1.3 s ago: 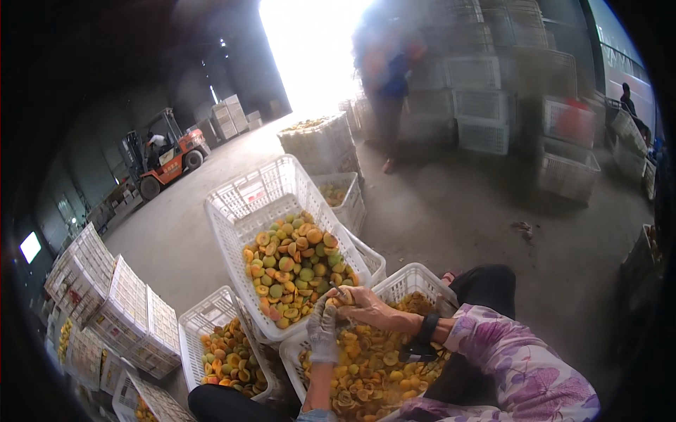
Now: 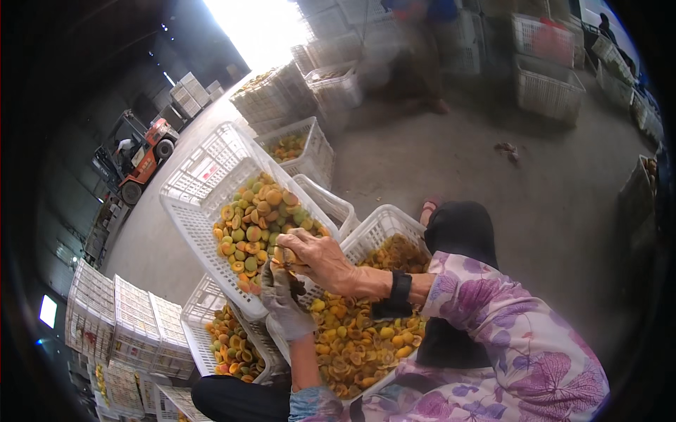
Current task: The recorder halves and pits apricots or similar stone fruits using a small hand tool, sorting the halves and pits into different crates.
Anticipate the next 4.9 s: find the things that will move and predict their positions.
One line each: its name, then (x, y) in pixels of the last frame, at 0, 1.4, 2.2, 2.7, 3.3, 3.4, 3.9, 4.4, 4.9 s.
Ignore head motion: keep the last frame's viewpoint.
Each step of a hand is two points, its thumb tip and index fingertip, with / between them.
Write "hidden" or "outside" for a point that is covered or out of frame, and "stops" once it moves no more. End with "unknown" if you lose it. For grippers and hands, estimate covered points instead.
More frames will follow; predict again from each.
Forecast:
small metal pitting tool: (281, 261) (279, 294) hidden hidden (252, 268) (272, 284) (268, 294) (283, 291) (287, 313)
orange peach half: (281, 256) (269, 296) (272, 312) hidden hidden hidden hidden hidden hidden
orange peach half: hidden hidden hidden hidden (264, 301) (256, 304) (257, 303) (256, 302) (253, 328)
left hand: (281, 279)/(273, 268) (250, 292)/(268, 278) (247, 313)/(254, 303) (239, 312)/(245, 297) (246, 302)/(254, 289) (235, 304)/(244, 291) (235, 306)/(247, 291) (238, 300)/(249, 284) (223, 310)/(254, 321)
right hand: (288, 263)/(286, 241) (297, 303)/(292, 290) (337, 325)/(335, 319) (301, 241)/(304, 233) (265, 283)/(260, 273) (277, 292)/(271, 283) (289, 308)/(275, 294) (296, 297)/(294, 289) (311, 328)/(296, 323)

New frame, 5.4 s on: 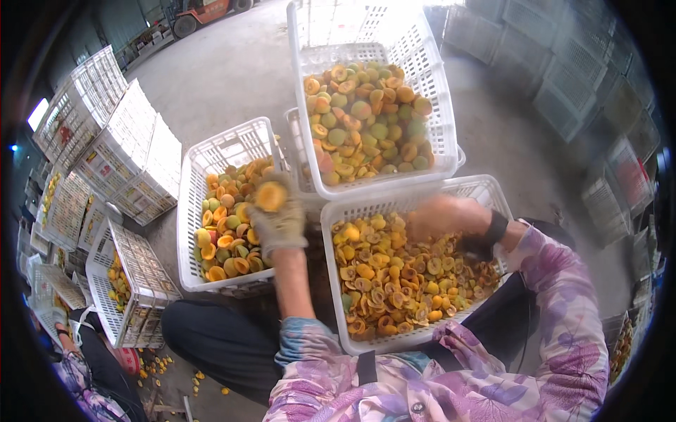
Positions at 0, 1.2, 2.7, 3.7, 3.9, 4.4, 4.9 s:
small metal pitting tool: hidden (383, 159) (348, 182) (367, 219) (365, 209) (361, 185) (356, 162)
orange peach half: hidden (358, 173) (333, 184) (358, 203) (349, 214) hidden hidden
left hand: (245, 198)/(263, 175) (341, 168)/(356, 163) (307, 173)/(328, 162) (335, 182)/(359, 192) (334, 193)/(348, 194) (289, 194)/(309, 179) (309, 178)/(328, 169)
right hand: (419, 238)/(417, 233) (371, 182)/(365, 156) (367, 209)/(366, 186) (382, 249)/(385, 242) (406, 244)/(413, 243) (377, 157)/(383, 154) (349, 190)/(355, 175)

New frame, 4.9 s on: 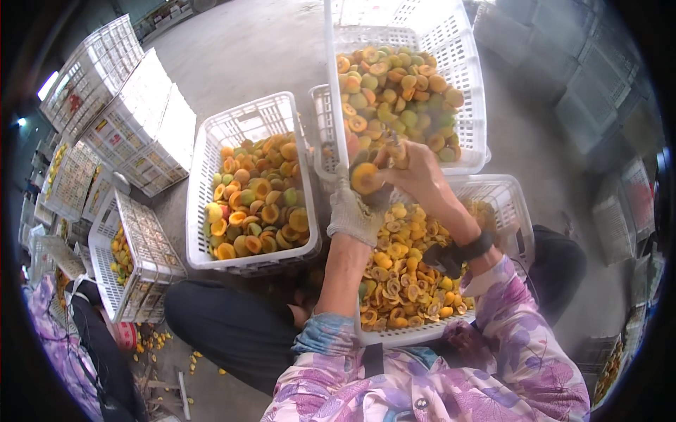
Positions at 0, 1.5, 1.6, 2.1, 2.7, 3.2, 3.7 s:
small metal pitting tool: (394, 146) hidden (416, 167) (402, 170) (379, 176) (372, 178) (366, 189)
orange peach half: (367, 178) (311, 172) (256, 179) hidden hidden hidden hidden
yellow-green peach half: hidden hidden hidden (377, 145) (359, 172) (363, 176) (356, 185)
left hand: (342, 157)/(361, 150) (278, 174)/(310, 160) (246, 192)/(271, 165) (312, 167)/(328, 154) (331, 157)/(353, 153) (335, 160)/(356, 156) (327, 169)/(353, 169)
right hand: (384, 174)/(392, 159) (459, 214)/(446, 210) (423, 183)/(426, 183) (381, 145)/(381, 144) (389, 191)/(388, 174) (388, 208)/(385, 181) (385, 212)/(380, 187)

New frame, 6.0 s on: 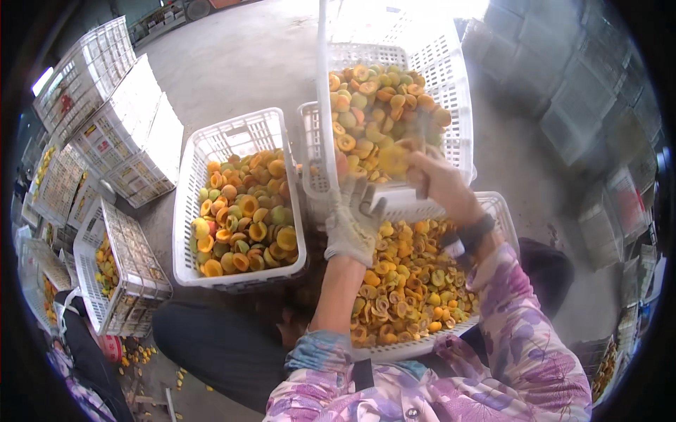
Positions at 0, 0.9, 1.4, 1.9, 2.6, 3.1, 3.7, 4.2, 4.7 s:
small metal pitting tool: (421, 139) (383, 200) (398, 196) (399, 209) (400, 238) hidden hidden hidden (380, 135)
yellow-orange peach half: (394, 159) (374, 202) (385, 201) (390, 220) hidden hidden (339, 192) hidden hidden
left hand: (332, 187)/(353, 175) (339, 178)/(366, 177) (362, 181)/(378, 183) (368, 200)/(381, 205) (358, 182)/(389, 204) (395, 193)/(409, 224) (352, 192)/(343, 180) (265, 193)/(276, 176) (318, 190)/(338, 178)
right hand: (412, 154)/(400, 148) (388, 224)/(396, 208) (405, 223)/(403, 223) (396, 237)/(402, 234) (404, 269)/(399, 261) (417, 263)/(417, 256) (445, 267)/(435, 257) (393, 133)/(395, 132) (375, 163)/(372, 145)

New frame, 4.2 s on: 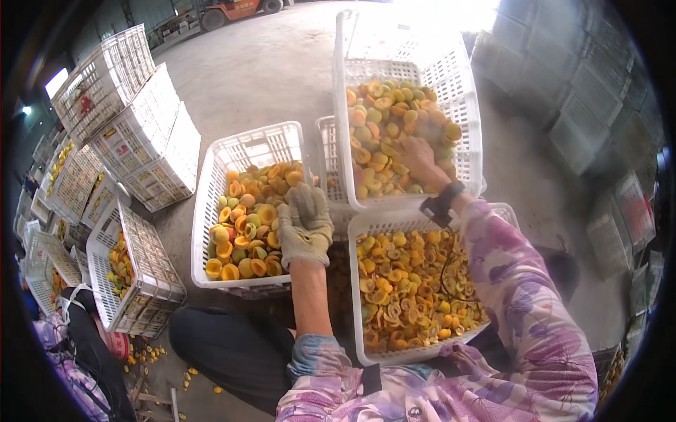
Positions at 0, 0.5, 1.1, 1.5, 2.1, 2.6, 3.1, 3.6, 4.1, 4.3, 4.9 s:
white plastic crate of unpitted peach halves: (406, 116) (406, 116) (406, 116) (406, 116) (406, 116) (406, 116) (406, 116) (406, 116) (405, 112) (391, 119) (411, 112)
small metal pitting tool: hidden (386, 150) (362, 213) (358, 221) hidden hidden hidden hidden hidden hidden hidden
yellow-green peach half: hidden (369, 163) (342, 219) (341, 219) hidden hidden (398, 218) hidden hidden hidden hidden
left hand: (279, 204)/(290, 189) (330, 202)/(348, 190) (305, 198)/(340, 190) (309, 199)/(344, 197) (343, 185)/(368, 194) (403, 196)/(420, 218) (364, 190)/(392, 198) (285, 201)/(295, 188) (367, 180)/(343, 169) (355, 196)/(331, 186) (353, 190)/(332, 178)
right hand: (399, 147)/(402, 146) (383, 176)/(380, 159) (378, 231)/(375, 213) (373, 241)/(366, 215) (381, 246)/(379, 236) (423, 249)/(417, 246) (434, 240)/(432, 229) (451, 163)/(451, 161) (440, 34)/(429, 25) (410, 39)/(405, 35) (449, 44)/(446, 39)

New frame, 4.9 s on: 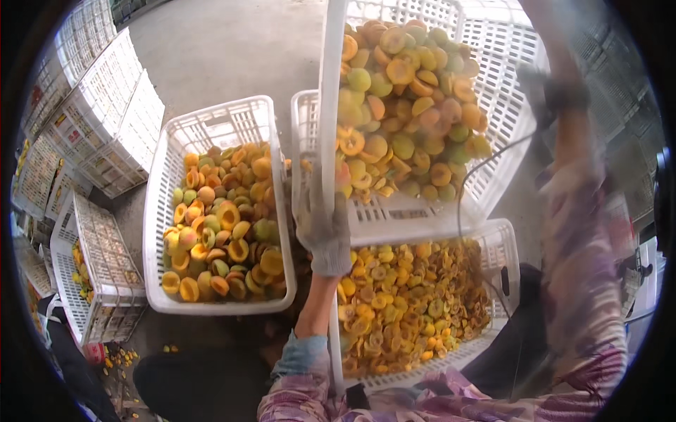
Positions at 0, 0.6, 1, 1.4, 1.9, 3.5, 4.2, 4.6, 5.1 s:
white plastic crate of unpitted peach halves: (425, 100) (407, 109) (410, 129) (403, 115) (412, 120) stops
small metal pitting tool: hidden hidden hidden hidden hidden (416, 171) (336, 244) (329, 256) (347, 270)
large orange peach half: hidden hidden hidden hidden hidden (346, 239) (319, 254) (310, 249) (328, 262)
left hand: (340, 196)/(313, 179) (336, 201)/(318, 187) (337, 200)/(315, 182) (327, 190)/(302, 170) (342, 222)/(350, 219) (323, 238)/(341, 218) (290, 238)/(312, 227) (300, 249)/(268, 228) (289, 238)/(318, 224)
right hand: (483, 27)/(479, 20) (472, 46)/(471, 40) (463, 52)/(464, 47) (435, 129)/(436, 121) (406, 168)/(411, 147) (406, 191)/(412, 186) (354, 270)/(357, 256) (359, 288)/(350, 259) (359, 294)/(363, 270)

